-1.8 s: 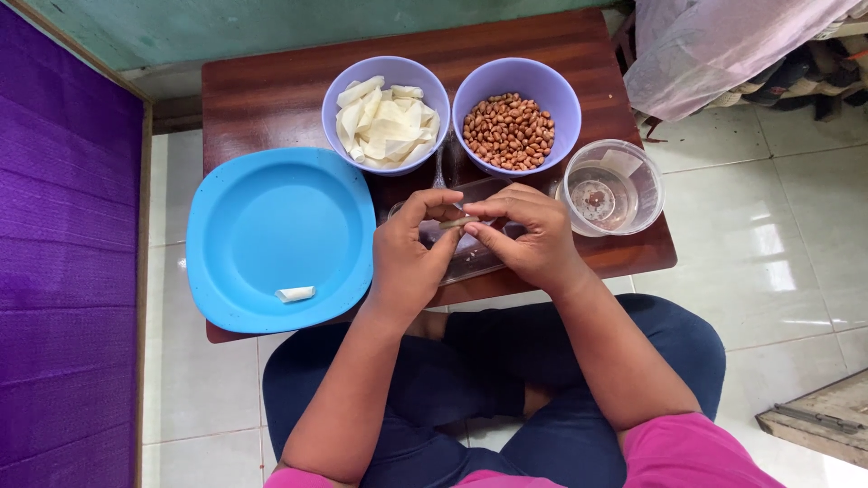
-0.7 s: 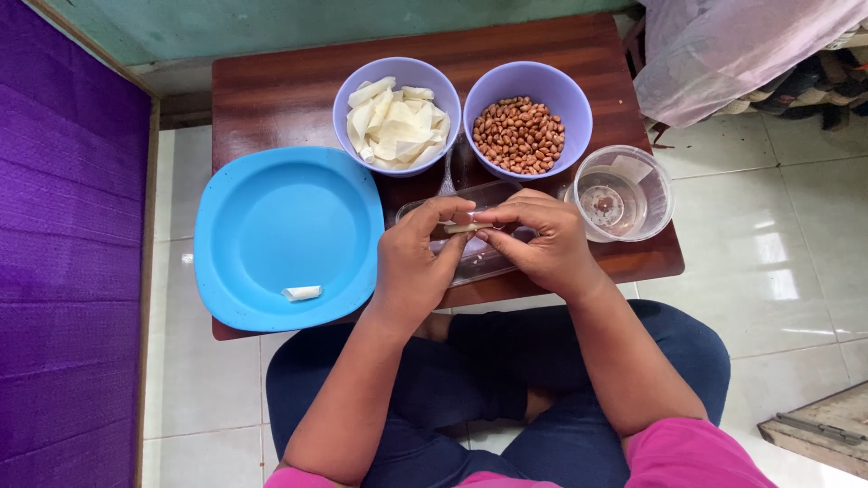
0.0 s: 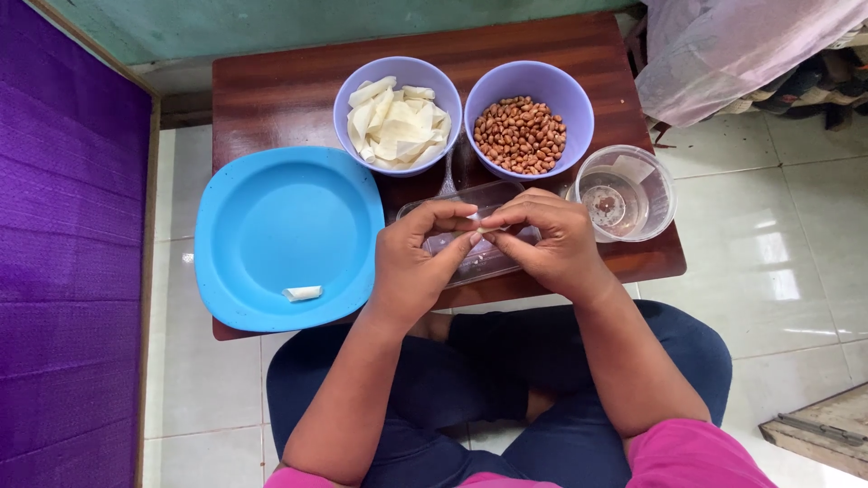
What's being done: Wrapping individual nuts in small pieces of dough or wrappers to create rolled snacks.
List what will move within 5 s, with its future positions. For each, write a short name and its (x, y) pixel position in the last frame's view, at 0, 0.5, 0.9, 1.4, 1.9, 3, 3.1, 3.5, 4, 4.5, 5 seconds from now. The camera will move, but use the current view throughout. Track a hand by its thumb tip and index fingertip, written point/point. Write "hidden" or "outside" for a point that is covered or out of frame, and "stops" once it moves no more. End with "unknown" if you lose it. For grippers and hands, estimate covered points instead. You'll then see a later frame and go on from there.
small rolled wrapper snack: (477, 230) (477, 238) (480, 246) (430, 259) (345, 261) (301, 268) (302, 268) (301, 274) (296, 274) (293, 274) (301, 278)
left hand: (480, 239)/(477, 212) (484, 248)/(489, 221) (485, 254)/(491, 226) (410, 280)/(421, 246) (316, 280)/(332, 239) (269, 275)/(281, 245) (265, 276)/(280, 247) (262, 279)/(278, 252) (260, 283)/(274, 250) (251, 288)/(266, 252) (291, 291)/(298, 248)
right hand: (486, 231)/(487, 230) (489, 245)/(490, 240) (492, 249)/(495, 246) (446, 263)/(445, 261) (365, 269)/(355, 263) (313, 268)/(308, 265) (314, 269)/(310, 266) (315, 274)/(311, 271) (307, 271)/(301, 270) (306, 276)/(298, 274) (343, 275)/(327, 269)

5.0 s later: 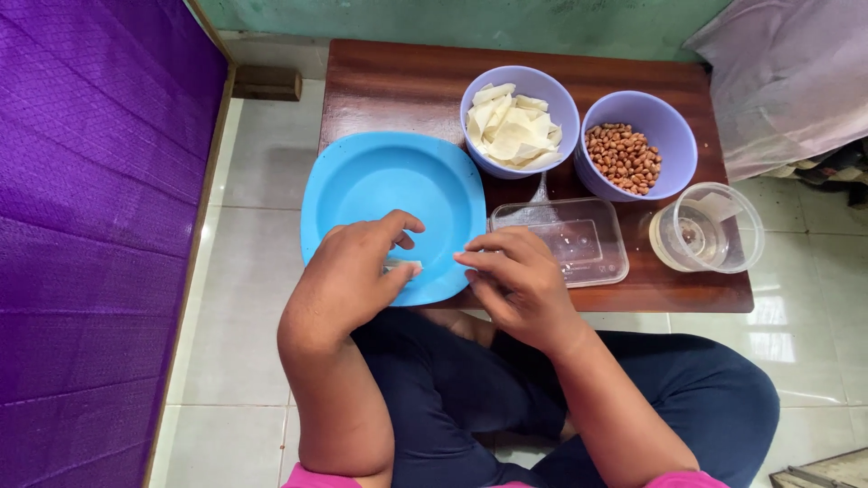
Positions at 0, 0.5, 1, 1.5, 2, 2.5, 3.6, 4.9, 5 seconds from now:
left hand: (406, 275)/(419, 235) (534, 280)/(547, 257) (552, 268)/(566, 241) (550, 263)/(571, 218) (548, 265)/(564, 230) (548, 266)/(553, 249) (552, 268)/(566, 227) (552, 268)/(555, 233) (550, 270)/(551, 242)
right hand: (464, 267)/(455, 258) (565, 270)/(579, 246) (572, 268)/(584, 256) (569, 271)/(579, 247) (568, 272)/(587, 232) (572, 271)/(595, 255) (568, 274)/(576, 254) (556, 291)/(575, 249) (559, 296)/(576, 250)

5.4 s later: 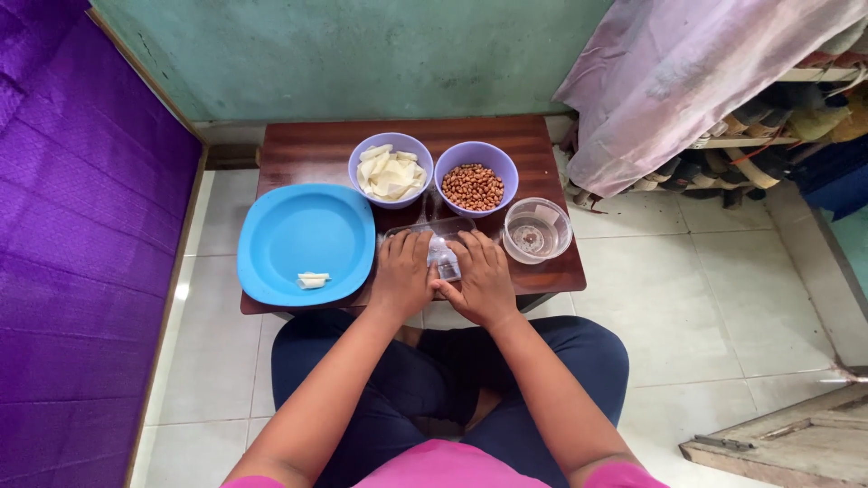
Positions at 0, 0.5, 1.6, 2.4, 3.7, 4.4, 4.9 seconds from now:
left hand: (434, 266)/(429, 235) (435, 266)/(431, 248) (410, 212)/(401, 188) (452, 260)/(451, 246) (452, 261)/(455, 242) (444, 257)/(448, 233) (441, 255)/(447, 233)
right hand: (429, 283)/(449, 243) (428, 287)/(450, 258) (411, 235)/(412, 197) (444, 253)/(445, 219) (463, 262)/(455, 246) (457, 257)/(458, 226) (455, 259)/(457, 226)

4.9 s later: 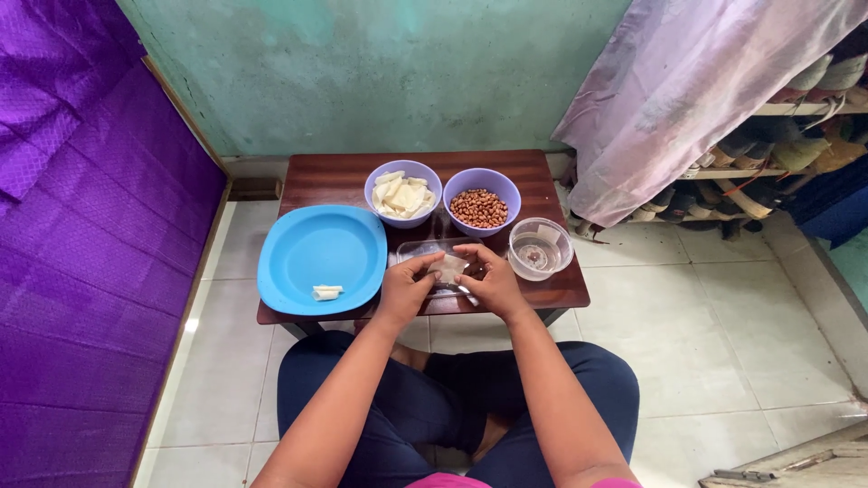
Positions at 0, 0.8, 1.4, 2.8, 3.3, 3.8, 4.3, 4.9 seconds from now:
left hand: (441, 276)/(446, 255) (439, 272)/(442, 261) (437, 274)/(439, 266) (448, 279)/(444, 275) (445, 280)/(441, 272) (444, 277)/(440, 270) (450, 279)/(448, 274) (440, 274)/(438, 272)
right hand: (454, 282)/(456, 251) (458, 280)/(454, 255) (458, 279)/(453, 256) (453, 285)/(454, 283) (455, 283)/(458, 283) (461, 276)/(462, 275) (450, 293)/(452, 287) (460, 279)/(458, 276)

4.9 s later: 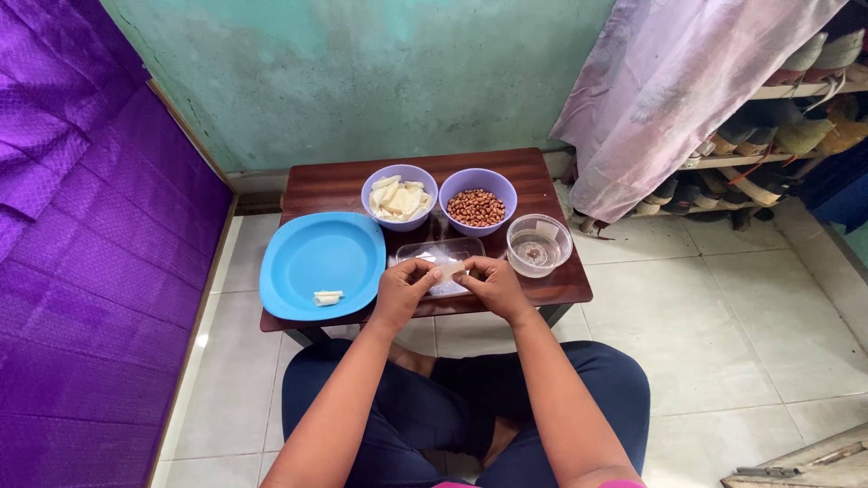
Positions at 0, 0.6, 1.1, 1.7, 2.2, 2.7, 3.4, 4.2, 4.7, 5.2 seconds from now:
left hand: (438, 276)/(437, 274) (435, 276)/(435, 276) (435, 278)/(436, 276) (436, 278)/(438, 274) (434, 280)/(437, 276) (436, 280)/(439, 274) (427, 278)/(440, 264) (430, 280)/(429, 269) (431, 276)/(430, 257) (434, 275)/(433, 261)
right hand: (458, 280)/(456, 277) (457, 280)/(457, 279) (458, 281)/(456, 278) (458, 279)/(456, 274) (458, 280)/(456, 275) (459, 276)/(457, 270) (454, 267)/(442, 260) (456, 270)/(448, 248) (455, 272)/(448, 251) (456, 271)/(452, 264)

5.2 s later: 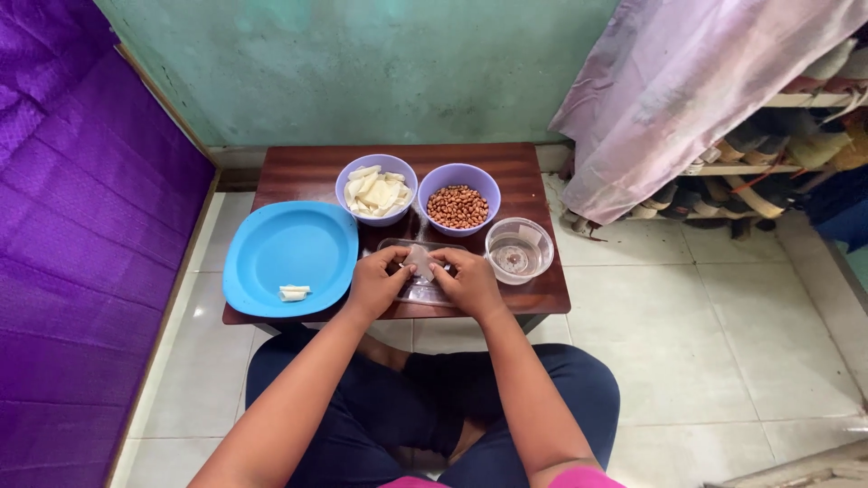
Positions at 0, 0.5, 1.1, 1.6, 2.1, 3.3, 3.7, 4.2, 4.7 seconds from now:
left hand: (412, 270)/(412, 256) (413, 269)/(415, 255) (413, 273)/(415, 256) (411, 276)/(414, 262) (409, 274)/(413, 265) (414, 276)/(416, 270) stops
right hand: (433, 269)/(430, 261) (437, 272)/(433, 263) (435, 275)/(437, 272) (432, 274)/(433, 270) (432, 274)/(433, 271) (441, 270)/(432, 265) (443, 271)/(435, 270) (418, 291)/(425, 241) (432, 271)/(431, 270)

